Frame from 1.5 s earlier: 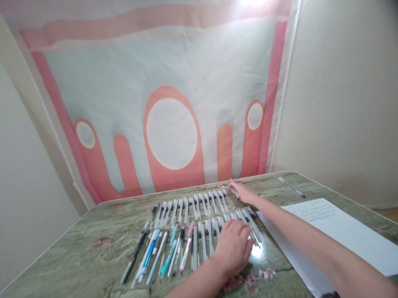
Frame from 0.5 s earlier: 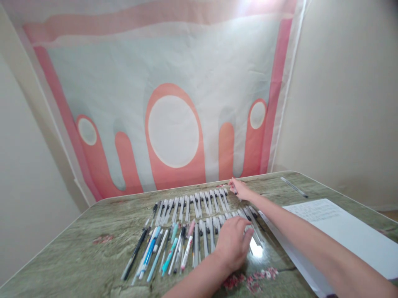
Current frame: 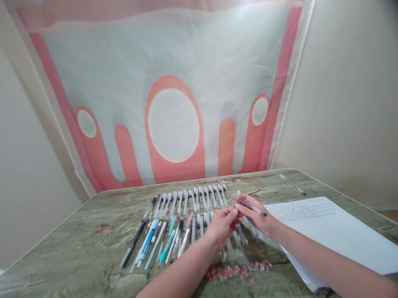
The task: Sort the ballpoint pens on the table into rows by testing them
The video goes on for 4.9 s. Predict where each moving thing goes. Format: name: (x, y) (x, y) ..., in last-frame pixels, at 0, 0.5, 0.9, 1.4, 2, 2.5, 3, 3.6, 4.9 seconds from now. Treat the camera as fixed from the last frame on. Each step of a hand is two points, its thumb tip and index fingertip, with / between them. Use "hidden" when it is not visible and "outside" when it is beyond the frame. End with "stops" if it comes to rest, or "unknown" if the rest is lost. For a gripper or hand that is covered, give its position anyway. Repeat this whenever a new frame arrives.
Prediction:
left hand: (236, 208)/(240, 213) (237, 209)/(240, 214) (237, 210)/(240, 214) (236, 210)/(240, 214) (237, 210)/(238, 214) (230, 205)/(230, 210) (232, 206)/(233, 212) stops
right hand: (241, 207)/(239, 202) (242, 208)/(241, 204) (242, 209)/(242, 206) (242, 210)/(242, 205) (242, 210)/(241, 204) (249, 201)/(239, 198) (246, 204)/(245, 204) stops

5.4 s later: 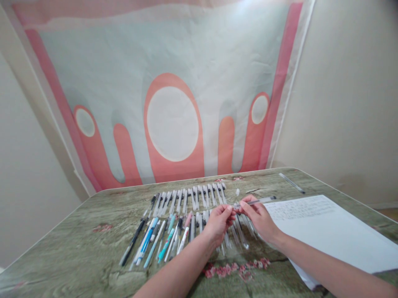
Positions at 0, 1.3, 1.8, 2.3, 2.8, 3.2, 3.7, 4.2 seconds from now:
clear ballpoint pen with black ink: (254, 202) (240, 189) (243, 218) (249, 226) (247, 228) (245, 226) (244, 224) (232, 214)
translucent pen cap: (238, 192) hidden hidden (221, 202) (222, 203) (224, 203) (223, 202) (217, 196)
left hand: (232, 207)/(233, 212) (225, 201)/(227, 204) (229, 204)/(231, 203) (218, 198)/(218, 198) (220, 198)/(220, 199) (221, 199)/(220, 199) (225, 201)/(222, 199) (222, 199)/(214, 191)
right hand: (243, 204)/(243, 207) (236, 191)/(236, 184) (233, 214)/(228, 203) (237, 220)/(228, 212) (235, 221)/(232, 219) (235, 219)/(232, 217) (235, 218)/(232, 215) (236, 222)/(230, 214)

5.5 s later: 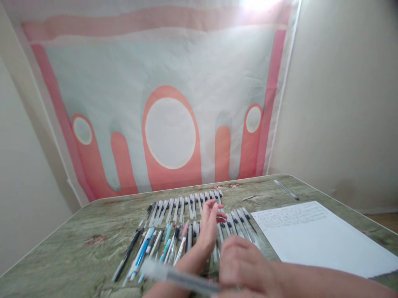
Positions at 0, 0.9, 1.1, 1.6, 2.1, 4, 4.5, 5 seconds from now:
clear ballpoint pen with black ink: (183, 279) (276, 186) (278, 186) (280, 187) (283, 190) stops
clear ballpoint pen with black ink: (221, 198) (221, 198) (221, 198) (221, 198) (221, 198) hidden (235, 197) (237, 199)
translucent pen cap: (154, 270) (271, 182) (272, 182) (273, 181) hidden hidden hidden hidden
left hand: (216, 206)/(216, 202) (232, 227)/(236, 221) (233, 228)/(236, 222) stops
right hand: outside (283, 191)/(285, 191) (286, 192)/(288, 193) (287, 192)/(290, 193) (257, 174)/(259, 168) unknown

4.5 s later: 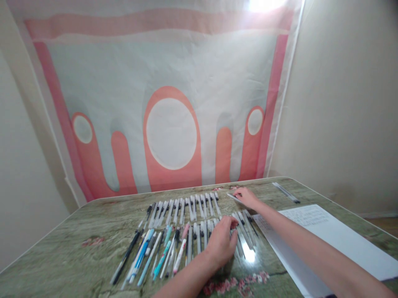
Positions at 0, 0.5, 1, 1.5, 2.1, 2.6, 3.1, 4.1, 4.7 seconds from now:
clear ballpoint pen with black ink: (236, 199) (238, 201) (238, 202) (238, 202) (236, 199) (237, 198) (239, 198) (209, 206) (198, 203)
translucent pen cap: (229, 195) (229, 196) (228, 196) (228, 196) (230, 196) (230, 195) (233, 195) (244, 197) hidden
thin black ink refill: hidden hidden hidden (236, 188) (217, 207) (216, 206) (217, 207) (203, 199) hidden
left hand: (235, 233)/(239, 225) (235, 234)/(239, 226) (232, 228)/(234, 221) (229, 218)/(229, 215) (224, 211)/(227, 213) (221, 209)/(226, 214) (222, 210)/(226, 215) (212, 204)/(217, 201) (200, 200)/(198, 198)
right hand: (237, 195)/(233, 196) (242, 197)/(239, 198) (238, 198)/(240, 201) (233, 194)/(234, 198) (236, 199)/(238, 202) (243, 200)/(244, 199) (246, 202)/(249, 203) (220, 213)/(223, 220) (238, 198)/(232, 198)

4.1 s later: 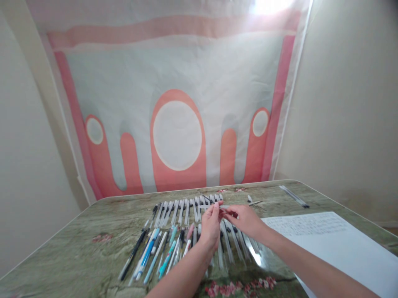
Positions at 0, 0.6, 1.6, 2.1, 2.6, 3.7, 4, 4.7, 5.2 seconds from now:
clear ballpoint pen with black ink: (215, 207) (203, 204) (207, 206) (209, 206) (211, 209) (220, 213) (220, 213) (220, 213) (214, 212)
thin pen refill: hidden (227, 198) (231, 201) (239, 195) hidden hidden hidden hidden hidden
small black pen tip: hidden hidden hidden hidden hidden hidden (250, 201) (249, 201) (231, 211)
left hand: (218, 205)/(222, 202) (205, 201)/(203, 198) (209, 204)/(207, 201) (212, 204)/(210, 202) (216, 207)/(213, 205) (224, 211)/(220, 209) (224, 211)/(220, 209) (223, 210)/(218, 209) (220, 209)/(215, 208)
right hand: (226, 214)/(228, 221) (244, 199)/(238, 199) (244, 201)/(238, 201) (237, 196)/(234, 196) (230, 197)/(231, 199) (241, 206)/(240, 208) (246, 196)/(245, 197) (249, 200)/(248, 200) (233, 214)/(231, 213)

